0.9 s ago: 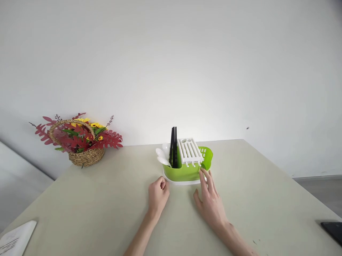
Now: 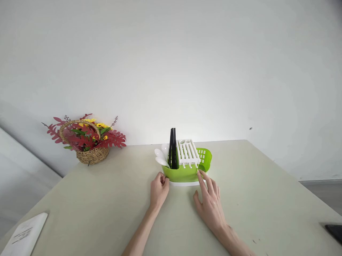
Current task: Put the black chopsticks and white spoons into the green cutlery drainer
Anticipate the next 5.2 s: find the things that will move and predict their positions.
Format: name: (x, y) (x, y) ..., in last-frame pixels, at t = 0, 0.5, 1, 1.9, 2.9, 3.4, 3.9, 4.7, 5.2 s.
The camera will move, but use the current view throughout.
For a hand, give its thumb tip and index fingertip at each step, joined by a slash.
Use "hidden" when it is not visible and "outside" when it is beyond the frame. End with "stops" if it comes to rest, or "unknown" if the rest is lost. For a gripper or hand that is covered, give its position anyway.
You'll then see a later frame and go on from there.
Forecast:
bunch of black chopsticks: (173, 151) (173, 151) (172, 152) hidden (146, 212) (146, 212) (107, 218) (96, 226) (98, 223)
left hand: (167, 180)/(163, 185) (145, 148)/(145, 155) (177, 126)/(170, 128) (94, 82)/(121, 120) (153, 177)/(139, 195) (155, 177)/(141, 195) (129, 167)/(122, 178) (120, 181)/(119, 182) (110, 166)/(111, 168)
right hand: (200, 190)/(198, 172) (195, 198)/(191, 200) (194, 200)/(189, 202) (193, 202)/(187, 203) (194, 203)/(189, 205) stops

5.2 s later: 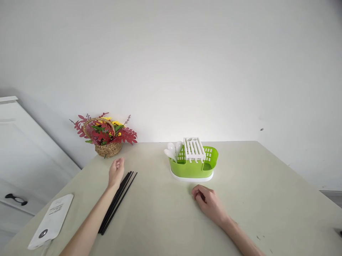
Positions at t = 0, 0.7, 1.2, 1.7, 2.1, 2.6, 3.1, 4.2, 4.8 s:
bunch of white spoons: (173, 151) (173, 149) (179, 146) (179, 145) (179, 145) (178, 149) (179, 155) (180, 143) (158, 136)
left hand: (123, 158)/(124, 159) (178, 154)/(171, 140) (181, 150)/(175, 140) (179, 149)/(176, 144) (180, 149)/(177, 145) (178, 150)/(177, 150) (180, 154)/(180, 155) (179, 123)/(172, 134) (148, 115)/(142, 128)

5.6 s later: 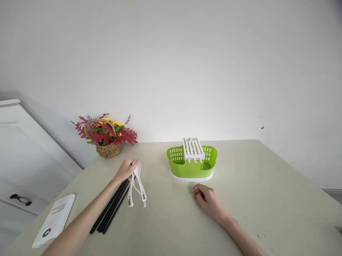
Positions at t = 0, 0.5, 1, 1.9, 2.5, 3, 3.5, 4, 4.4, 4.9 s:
green cutlery drainer: (192, 161) (192, 161) (192, 161) (192, 161) (192, 161) (191, 160) (173, 155) (154, 152) (146, 152) (143, 153)
bunch of white spoons: (136, 184) (134, 199) (139, 200) (141, 203) stops
left hand: (141, 161)/(131, 168) (150, 174)/(137, 176) (154, 176)/(142, 181) (155, 175)/(148, 184) (170, 152)/(171, 150) (203, 157)/(201, 144) (177, 149)/(177, 140) (154, 145)/(154, 138) (145, 145)/(145, 138) (142, 147)/(142, 139)

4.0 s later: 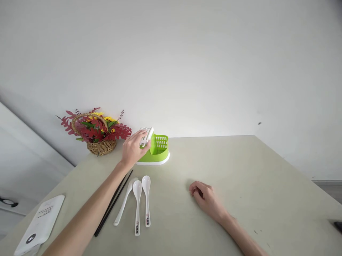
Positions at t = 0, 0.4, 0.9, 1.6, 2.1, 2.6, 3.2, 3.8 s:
green cutlery drainer: (150, 149) (141, 149) (137, 151) stops
left hand: (149, 142)/(149, 135) (140, 142)/(140, 135) (135, 144)/(136, 136) (190, 211)/(183, 228) (187, 229)/(184, 243) stops

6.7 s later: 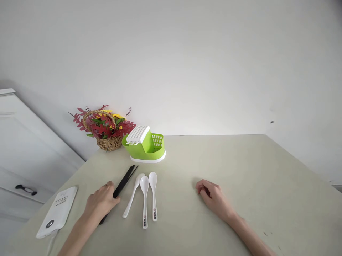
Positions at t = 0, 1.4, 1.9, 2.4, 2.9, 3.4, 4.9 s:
bunch of black chopsticks: (117, 193) (182, 200) (187, 204) (185, 208) stops
bunch of white spoons: (144, 197) (144, 197) (144, 197) (144, 197) (146, 194) (144, 193) (216, 200)
left hand: (114, 197)/(114, 192) (172, 213)/(179, 204) (183, 210)/(183, 198) (147, 201)/(130, 189) (155, 203)/(136, 190) (149, 194)/(133, 187) (213, 206)/(206, 203)
right hand: (202, 190)/(198, 193) (214, 179)/(211, 179) (212, 180)/(209, 180) (212, 181)/(209, 181) (212, 181)/(209, 181) (212, 181)/(209, 181) (255, 220)/(248, 216)

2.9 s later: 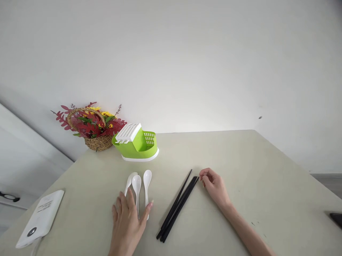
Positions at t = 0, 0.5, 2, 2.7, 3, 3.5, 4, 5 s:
green cutlery drainer: (136, 144) (136, 144) (136, 144) (136, 144) (136, 144) (136, 144) (136, 144) (152, 144)
bunch of white spoons: (137, 195) (135, 194) (207, 197) (216, 202) (219, 204) (217, 212) stops
left hand: (147, 203)/(127, 191) (141, 194)/(124, 188) (204, 202)/(198, 200) (210, 208)/(204, 201) (215, 212)/(208, 204) (205, 201)/(195, 190) (136, 140)/(123, 129) (156, 144)/(151, 134)
right hand: (203, 178)/(200, 178) (203, 178)/(200, 177) (243, 213)/(237, 210) (243, 213)/(236, 213) (243, 213)/(236, 213) (247, 216)/(242, 219) stops

